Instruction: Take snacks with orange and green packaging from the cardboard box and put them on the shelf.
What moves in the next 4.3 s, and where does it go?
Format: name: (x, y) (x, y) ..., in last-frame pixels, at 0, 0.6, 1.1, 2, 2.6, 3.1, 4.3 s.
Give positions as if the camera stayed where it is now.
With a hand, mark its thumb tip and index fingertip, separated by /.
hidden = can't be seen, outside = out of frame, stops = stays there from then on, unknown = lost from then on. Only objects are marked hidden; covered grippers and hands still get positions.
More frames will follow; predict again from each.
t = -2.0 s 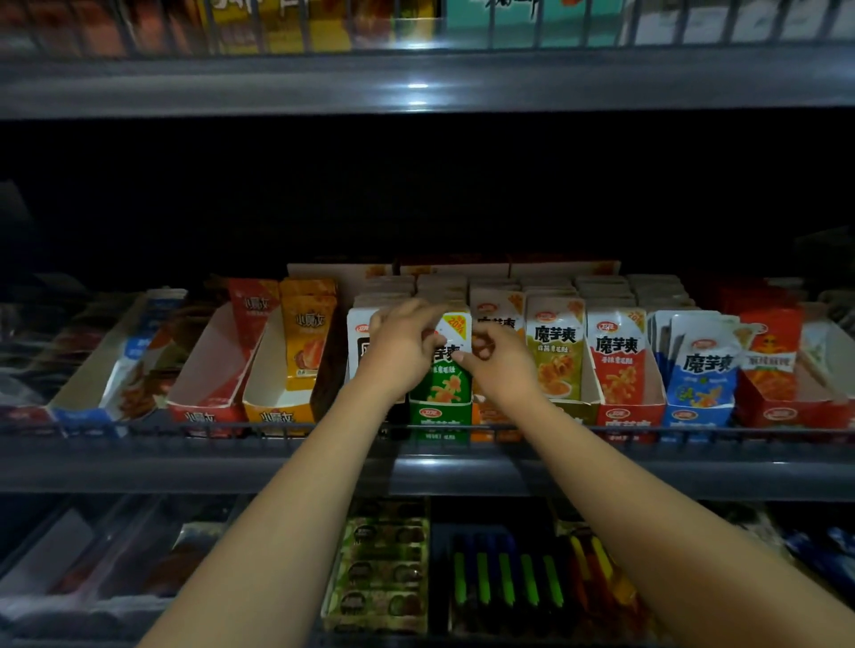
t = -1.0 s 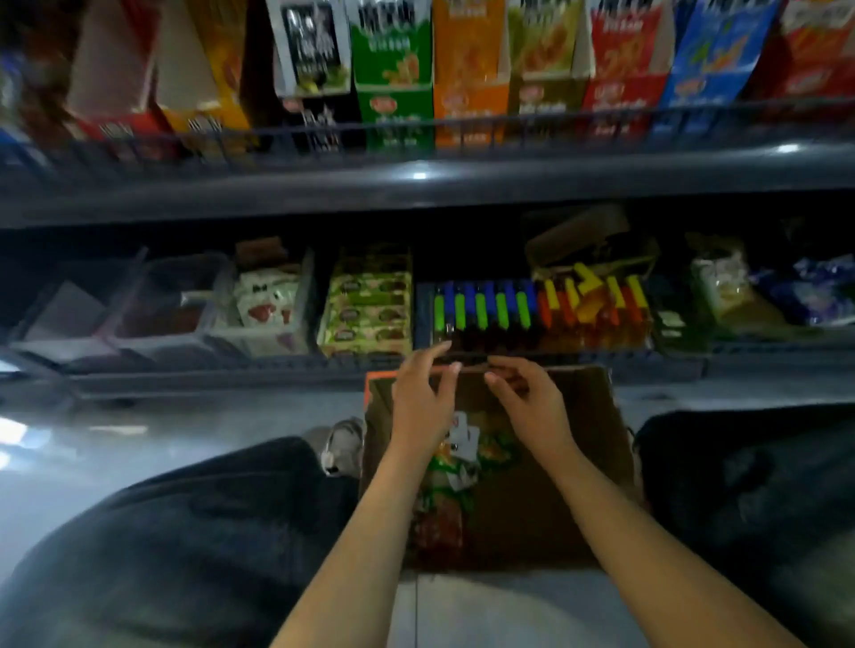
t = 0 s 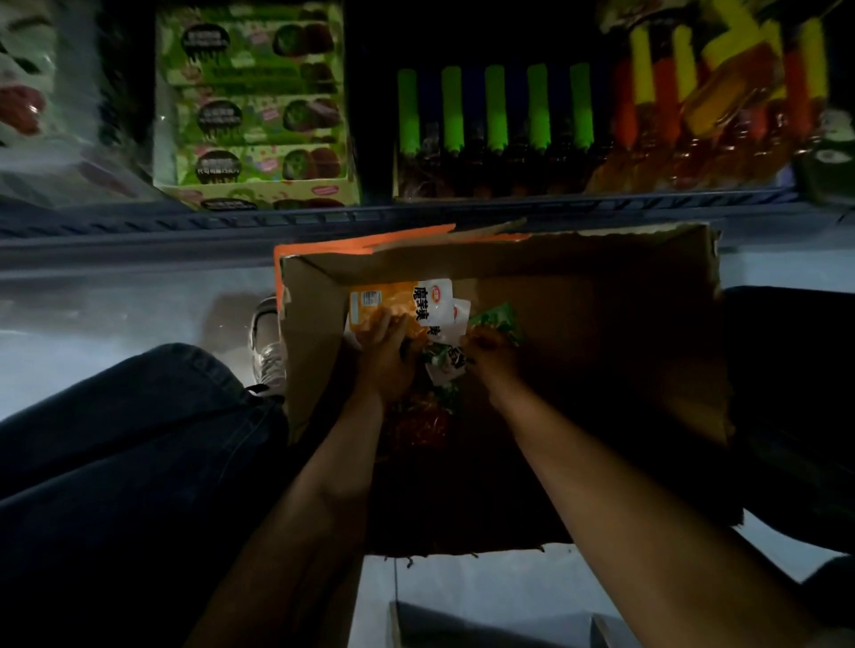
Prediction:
orange snack packets: (405, 307) (405, 309) (469, 328) (417, 370) (398, 370) (468, 431) hidden
green snack packet: (478, 339) (478, 339) (478, 337) (477, 333) (473, 348) (573, 353) hidden
left hand: (416, 339)/(406, 310) (427, 341)/(410, 301) (457, 345)/(456, 303) (423, 349)/(417, 351) (408, 356)/(404, 352) (470, 366)/(441, 344) unknown
right hand: (460, 340)/(462, 336) (448, 316)/(454, 319) (486, 312)/(485, 307) (476, 362)/(475, 345) (488, 349)/(491, 314) (576, 348)/(591, 320) unknown

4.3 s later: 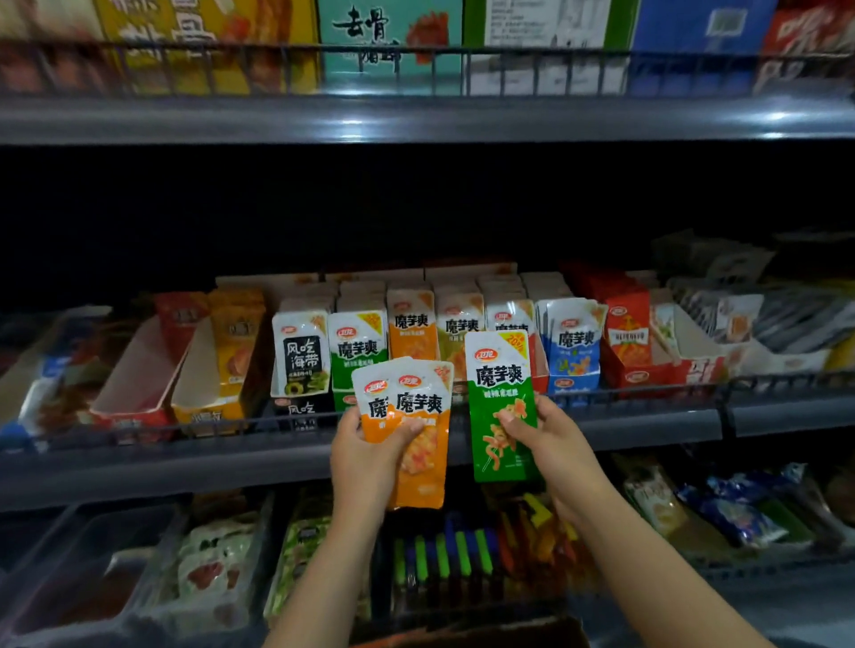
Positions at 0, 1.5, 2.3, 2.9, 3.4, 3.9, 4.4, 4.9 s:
orange snack packets: (407, 430) (317, 404) (329, 411) (329, 409) (341, 406) (410, 399) (427, 297) (419, 342)
green snack packet: (501, 405) (354, 349) (359, 356) (360, 354) (353, 350) stops
left hand: (419, 418)/(390, 401) (305, 380)/(296, 376) (319, 385)/(308, 379) (319, 384)/(310, 379) (331, 383)/(322, 377) (409, 389)/(400, 383) (401, 387)/(402, 376) (402, 385)/(402, 374)
right hand: (499, 412)/(497, 397) (357, 353)/(374, 361) (365, 348)/(387, 358) (364, 355)/(387, 356) (375, 353)/(383, 346) (414, 357)/(413, 358) (434, 263)/(442, 256) (416, 311)/(428, 297)

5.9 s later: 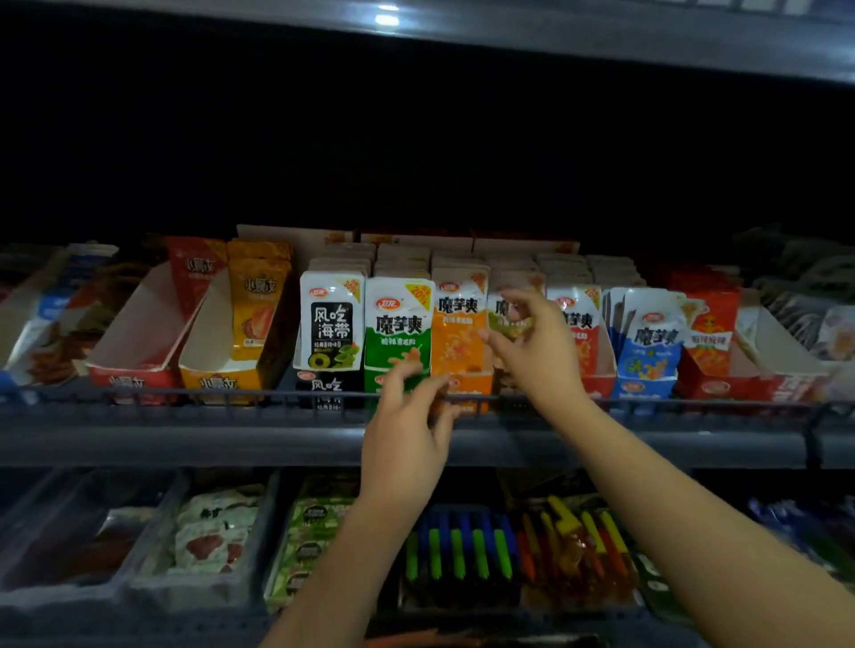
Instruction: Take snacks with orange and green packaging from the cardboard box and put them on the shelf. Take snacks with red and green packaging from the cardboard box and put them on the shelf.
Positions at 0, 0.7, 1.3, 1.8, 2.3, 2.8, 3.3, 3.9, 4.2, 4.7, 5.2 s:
red snack packet: hidden outside outside outside outside outside outside outside outside (552, 631) (564, 560)
green snack packet: hidden outside outside outside outside outside outside outside outside outside (541, 528)
green snack packet: hidden outside outside outside outside outside outside outside outside (490, 639) (537, 515)
left hand: (455, 401)/(448, 367) outside outside outside outside outside outside (464, 627)/(469, 641) (499, 596)/(508, 611) (532, 570)/(531, 586) (525, 572)/(522, 543)
right hand: (481, 328)/(501, 290) outside outside outside outside outside outside outside/(558, 641) (569, 581)/(565, 581) (546, 545)/(536, 542) (604, 505)/(596, 507)

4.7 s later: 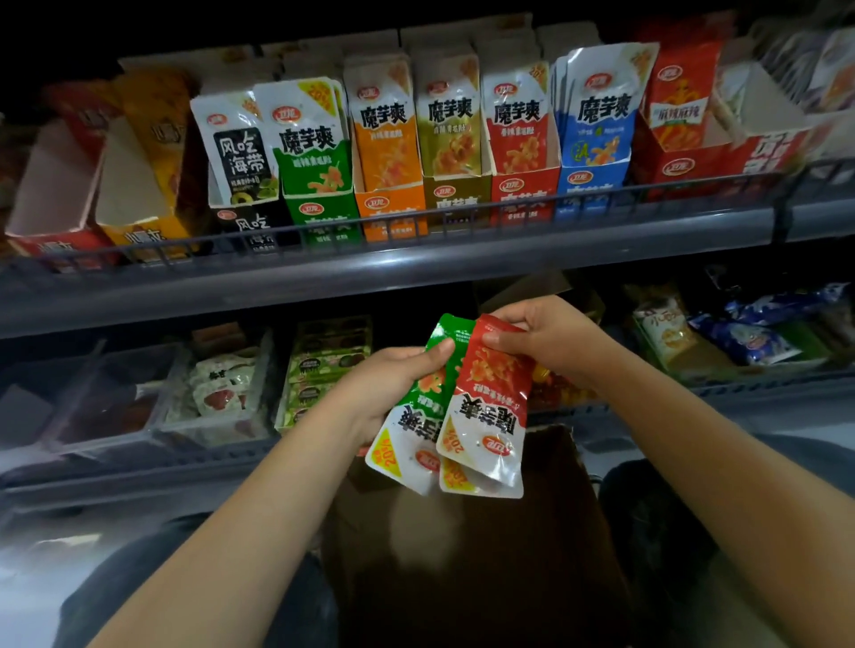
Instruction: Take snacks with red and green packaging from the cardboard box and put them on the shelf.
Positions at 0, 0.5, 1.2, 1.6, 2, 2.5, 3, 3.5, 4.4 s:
red snack packet: (488, 399) (502, 344) (453, 410) (446, 341) (431, 316) (420, 325) (326, 260) (259, 243) (292, 206)
green snack packet: (470, 428) (476, 321) (468, 362) (480, 325) (473, 299) (464, 303) (410, 223) (333, 74) (293, 99)
green snack packet: (421, 404) (466, 307) (484, 358) (500, 319) (504, 300) (474, 294) (430, 208) (333, 73) (322, 75)
left hand: (456, 348)/(467, 368) (448, 349)/(455, 333) (426, 349)/(412, 333) (432, 340)/(421, 329) (410, 314)/(410, 318) (412, 303)/(406, 297) (309, 234)/(311, 233) (244, 203)/(248, 212) (288, 200)/(285, 187)
right hand: (478, 332)/(471, 332) (541, 295)/(535, 299) (466, 392)/(461, 381) (471, 343)/(467, 325) (477, 318)/(469, 312) (459, 292)/(446, 292) (410, 204)/(407, 196) (317, 73)/(331, 48) (293, 102)/(308, 92)

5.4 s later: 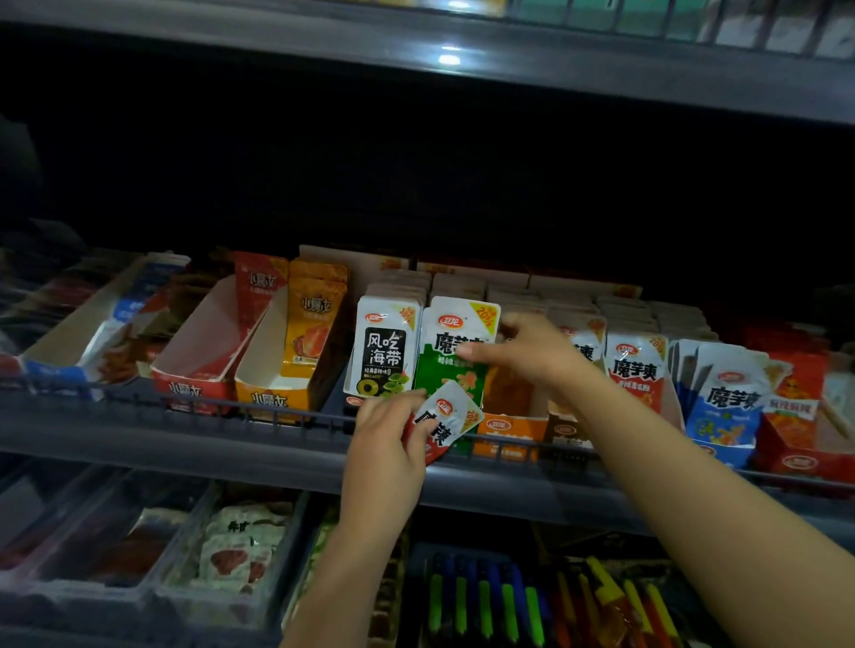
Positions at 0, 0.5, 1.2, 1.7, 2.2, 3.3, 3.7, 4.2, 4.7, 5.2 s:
red snack packet: (442, 422) (444, 422) (449, 422) (552, 456) (670, 325) (640, 373) stops
left hand: (428, 413)/(429, 386) (429, 415)/(430, 393) (443, 410)/(441, 398) (546, 419)/(545, 417) (622, 455)/(608, 404) (556, 445)/(564, 407) (444, 345)/(454, 318) (393, 293)/(398, 295) (388, 290)/(387, 297) (388, 290)/(394, 308)
right hand: (454, 352)/(468, 342) (450, 353)/(468, 346) (464, 321)/(467, 307) (571, 411)/(577, 414) (691, 285)/(702, 295) (600, 390)/(597, 360) (488, 340)/(491, 305) (426, 294)/(427, 317) (424, 297)/(421, 309) (415, 290)/(415, 288)

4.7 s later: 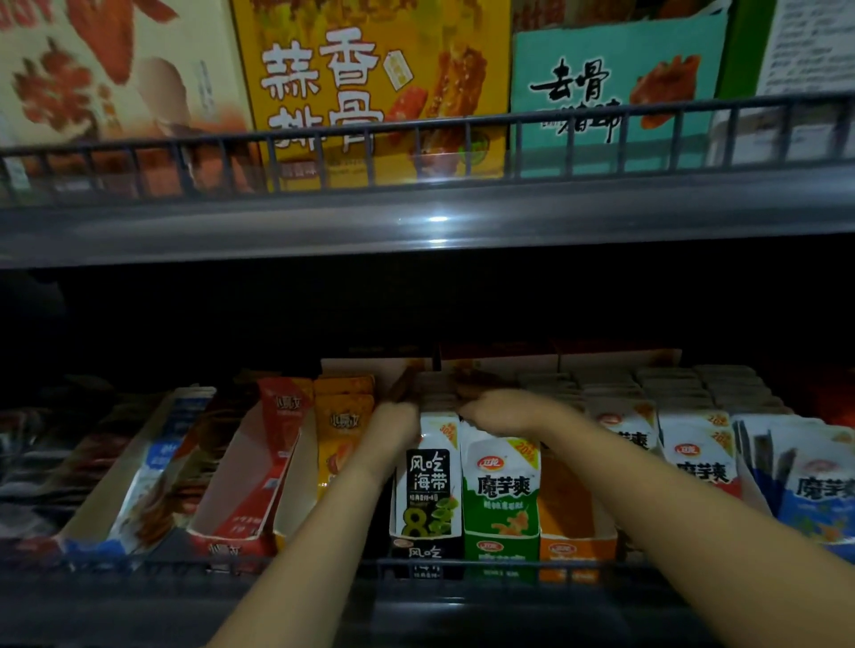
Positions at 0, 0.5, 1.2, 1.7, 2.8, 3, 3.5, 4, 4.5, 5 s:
green snack packet: (501, 484) (501, 484) (506, 481) (497, 476) (497, 476) (497, 477) (511, 498) stops
left hand: (416, 398)/(415, 401) (417, 400)/(425, 415) (502, 428)/(490, 394) (480, 429)/(470, 398) (481, 406)/(470, 439) (481, 399)/(476, 407) (494, 411)/(502, 405) (545, 405)/(540, 396) (546, 409)/(531, 413) (566, 402)/(550, 414)
right hand: (455, 404)/(453, 413) (446, 403)/(444, 393) (514, 419)/(502, 404) (507, 430)/(511, 401) (517, 433)/(515, 403) (517, 430)/(515, 400) (519, 448)/(517, 415) (582, 425)/(573, 401) (590, 414)/(586, 410) (595, 433)/(586, 410)

